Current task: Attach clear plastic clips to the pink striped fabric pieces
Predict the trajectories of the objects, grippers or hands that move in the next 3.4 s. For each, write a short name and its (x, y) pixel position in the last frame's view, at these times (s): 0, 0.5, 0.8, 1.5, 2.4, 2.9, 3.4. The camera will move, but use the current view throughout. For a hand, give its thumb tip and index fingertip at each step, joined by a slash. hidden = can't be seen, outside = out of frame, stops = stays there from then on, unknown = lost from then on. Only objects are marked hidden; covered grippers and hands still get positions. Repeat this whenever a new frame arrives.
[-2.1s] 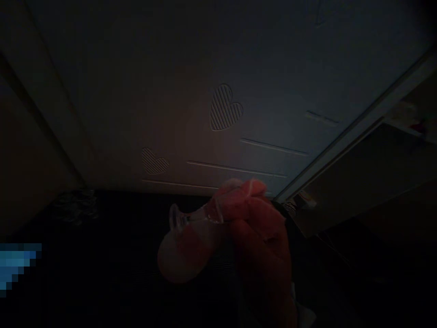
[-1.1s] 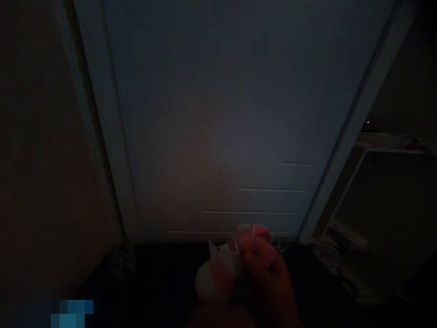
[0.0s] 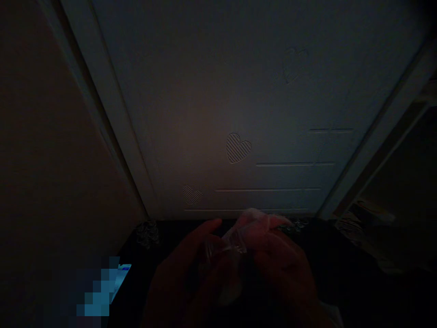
pink and white striped fabric piece: (246, 239) (234, 241) (231, 241) (243, 223) (232, 261) (235, 254) (234, 253)
clear plastic clip: (223, 248) (210, 253) (208, 253) (215, 243) (213, 244) (216, 246) (221, 245)
left hand: (220, 251)/(217, 226) (210, 256)/(204, 269) (208, 254)/(204, 267) (203, 242)/(220, 237) (206, 248)/(211, 256) (211, 245)/(219, 255) (214, 247)/(217, 254)
right hand: (250, 254)/(238, 246) (235, 260)/(218, 245) (234, 266)/(218, 243) (241, 239)/(238, 248) (234, 243)/(226, 240) (229, 242)/(221, 248) (228, 231)/(227, 253)

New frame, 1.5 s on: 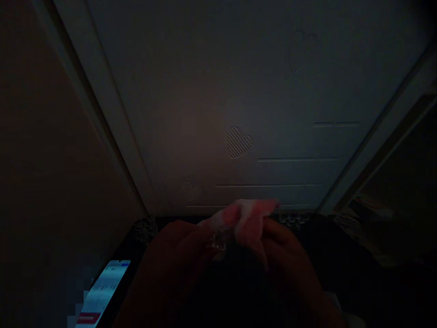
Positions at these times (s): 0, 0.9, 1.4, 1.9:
pink and white striped fabric piece: (246, 220) (235, 260) (238, 253) (236, 252)
left hand: (204, 241)/(221, 235) (207, 247)/(212, 254) (212, 243)/(220, 254) (215, 245)/(219, 252)
right hand: (244, 237)/(241, 247) (237, 242)/(229, 238) (232, 241)/(223, 248) (231, 230)/(229, 252)

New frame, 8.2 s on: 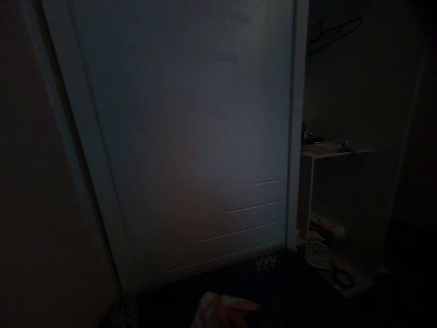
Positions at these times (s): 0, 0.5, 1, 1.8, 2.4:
pink and white striped fabric piece: (214, 277) (211, 242) (203, 248) (210, 261) (205, 253)
clear plastic clip: hidden (198, 251) (195, 256) (198, 279) hidden

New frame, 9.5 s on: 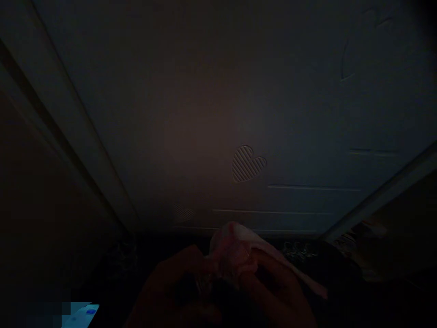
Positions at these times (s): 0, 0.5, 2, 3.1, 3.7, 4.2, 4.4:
clear plastic clip: (208, 276) (214, 282) (211, 278) (212, 271) (213, 264) (217, 258) (213, 267)
left hand: (216, 308)/(215, 273) (219, 322)/(216, 272) (202, 281)/(202, 266) (216, 267)/(209, 288) (213, 259)/(215, 262) (220, 269)/(213, 254) (217, 290)/(209, 271)
right hand: (231, 269)/(223, 278) (227, 287)/(241, 285) unknown

